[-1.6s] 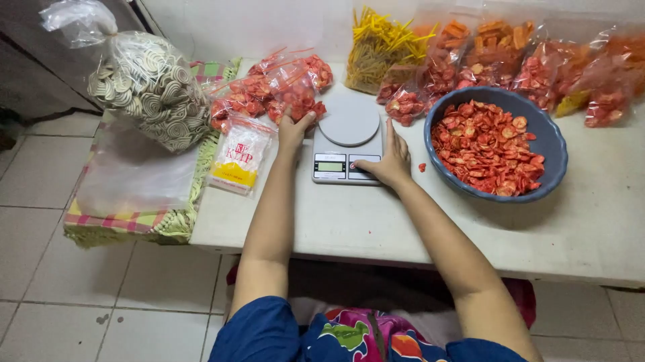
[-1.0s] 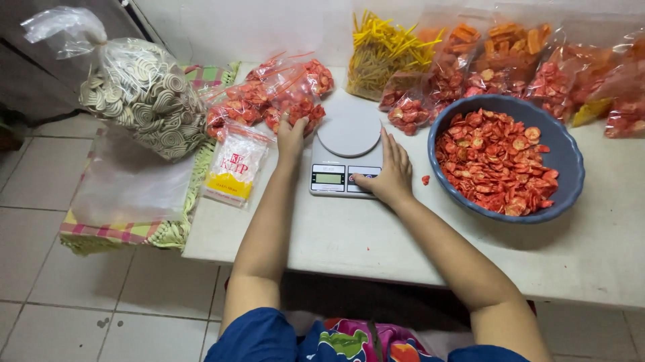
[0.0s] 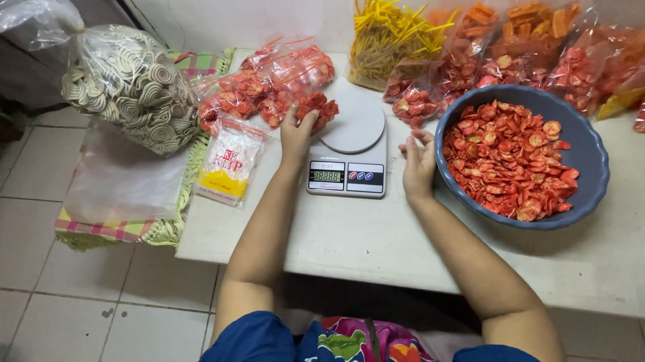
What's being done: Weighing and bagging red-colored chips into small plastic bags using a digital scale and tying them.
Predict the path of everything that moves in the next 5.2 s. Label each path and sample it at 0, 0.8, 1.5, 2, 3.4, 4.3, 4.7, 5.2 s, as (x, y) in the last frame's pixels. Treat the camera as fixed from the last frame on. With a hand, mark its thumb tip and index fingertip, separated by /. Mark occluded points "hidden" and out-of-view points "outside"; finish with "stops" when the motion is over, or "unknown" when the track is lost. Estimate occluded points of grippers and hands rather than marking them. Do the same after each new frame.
small zip bag of red chips: (314, 108) (321, 108) (344, 124) (353, 122) (350, 110) stops
left hand: (314, 112)/(306, 99) (330, 119)/(320, 105) (348, 136)/(334, 117) (353, 131)/(350, 100) (335, 112)/(320, 82) (381, 121)/(378, 87) (340, 118)/(325, 84) (327, 113)/(306, 84)
right hand: (411, 138)/(415, 133) (403, 140)/(404, 130) (400, 143)/(397, 135) (395, 144)/(393, 137) (399, 140)/(394, 132) (399, 141)/(393, 133) (388, 144)/(387, 132) (397, 151)/(397, 139)

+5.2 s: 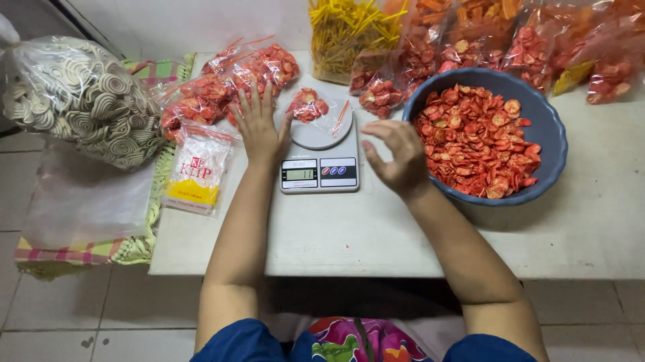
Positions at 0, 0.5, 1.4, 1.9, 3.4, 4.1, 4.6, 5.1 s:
left hand: (293, 111)/(269, 84) (293, 111)/(269, 85) (319, 123)/(316, 117) (315, 121)/(312, 112) (329, 134)/(321, 129) (336, 136)/(332, 136) (340, 137)/(336, 137) (328, 128)/(332, 120)
right hand: (363, 142)/(361, 131) (438, 147)/(438, 125) (434, 143)/(436, 137) (436, 138)/(439, 133) (351, 145)/(347, 141) (353, 137)/(351, 137) (345, 138)/(347, 136) (338, 148)/(340, 129)

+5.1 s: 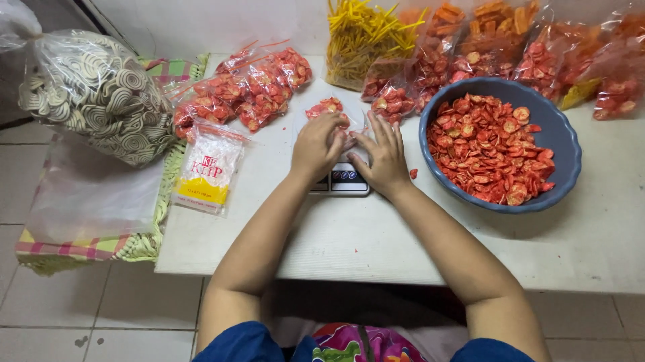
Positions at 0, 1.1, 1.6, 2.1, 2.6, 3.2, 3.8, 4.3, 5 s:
red chip: hidden hidden hidden hidden (440, 113) (355, 135) (354, 132) hidden hidden
left hand: (342, 132)/(346, 124) (323, 120)/(291, 87) (311, 111)/(279, 84) (343, 127)/(315, 89) (346, 144)/(342, 126) (350, 140)/(346, 140) (353, 143)/(349, 144) (342, 135)/(343, 120) (342, 139)/(344, 130)
right hand: (349, 153)/(353, 134) (418, 128)/(417, 118) (449, 158)/(453, 155) (452, 142)/(451, 138) (446, 117)/(448, 112) (360, 139)/(359, 133) (357, 139)/(364, 137) (358, 142)/(363, 134) (360, 143)/(356, 135)

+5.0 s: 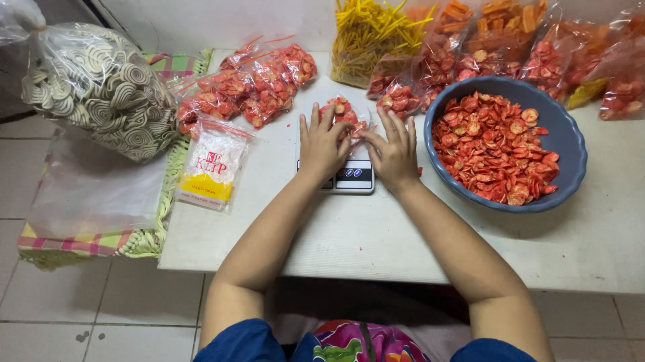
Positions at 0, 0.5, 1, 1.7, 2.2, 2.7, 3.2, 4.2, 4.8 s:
red chip: hidden hidden hidden hidden hidden hidden hidden (374, 138) (351, 139)
left hand: (348, 138)/(349, 129) (349, 136)/(347, 109) (344, 126)/(336, 98) (312, 107)/(291, 85) (334, 122)/(327, 93) (315, 109)/(297, 83) (316, 110)/(296, 83) (354, 140)/(347, 127) (349, 130)/(344, 132)
right hand: (366, 142)/(362, 134) (364, 143)/(363, 134) (363, 144)/(368, 133) (375, 141)/(383, 137) (413, 128)/(411, 121) (446, 156)/(451, 152) (452, 150)/(455, 149) (372, 142)/(374, 137) (356, 142)/(356, 140)

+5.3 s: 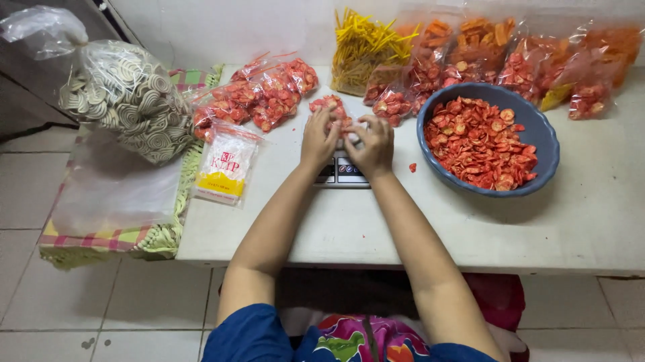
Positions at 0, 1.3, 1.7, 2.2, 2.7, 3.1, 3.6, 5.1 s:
left hand: (340, 120)/(339, 120) (337, 132)/(332, 109) (322, 116)/(313, 94) (340, 133)/(334, 110) (318, 111)/(305, 89) (337, 127)/(311, 90) (316, 109)/(298, 86) (337, 136)/(319, 98)
right hand: (345, 135)/(349, 132) (350, 143)/(344, 134) (363, 131)/(364, 129) (359, 133)/(357, 130) (378, 118)/(371, 123) (351, 164)/(362, 111) (347, 150)/(361, 113) (360, 132)/(346, 133)

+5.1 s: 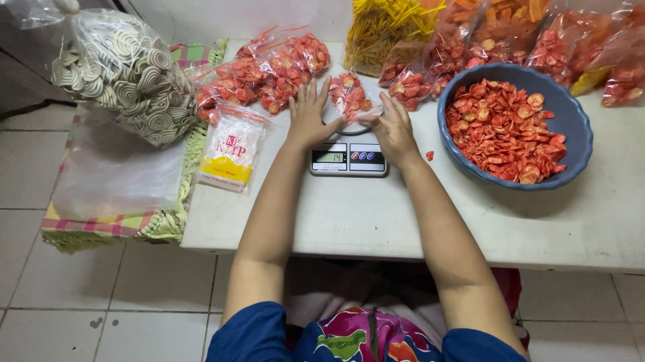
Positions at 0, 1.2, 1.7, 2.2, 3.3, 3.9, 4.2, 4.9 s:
red chip: hidden hidden hidden (461, 126) (371, 120) hidden hidden hidden
left hand: (348, 119)/(329, 77) (336, 98)/(320, 73) (333, 97)/(317, 73) (334, 97)/(318, 72) (361, 123)/(352, 112) (357, 114)/(353, 114) (334, 96)/(335, 88) (338, 102)/(327, 77)
right hand: (374, 116)/(358, 116) (452, 129)/(457, 116) (454, 144)/(457, 134) (457, 126)/(460, 123) (375, 122)/(376, 119) (363, 126)/(362, 118) (381, 117)/(380, 113) (374, 117)/(380, 103)

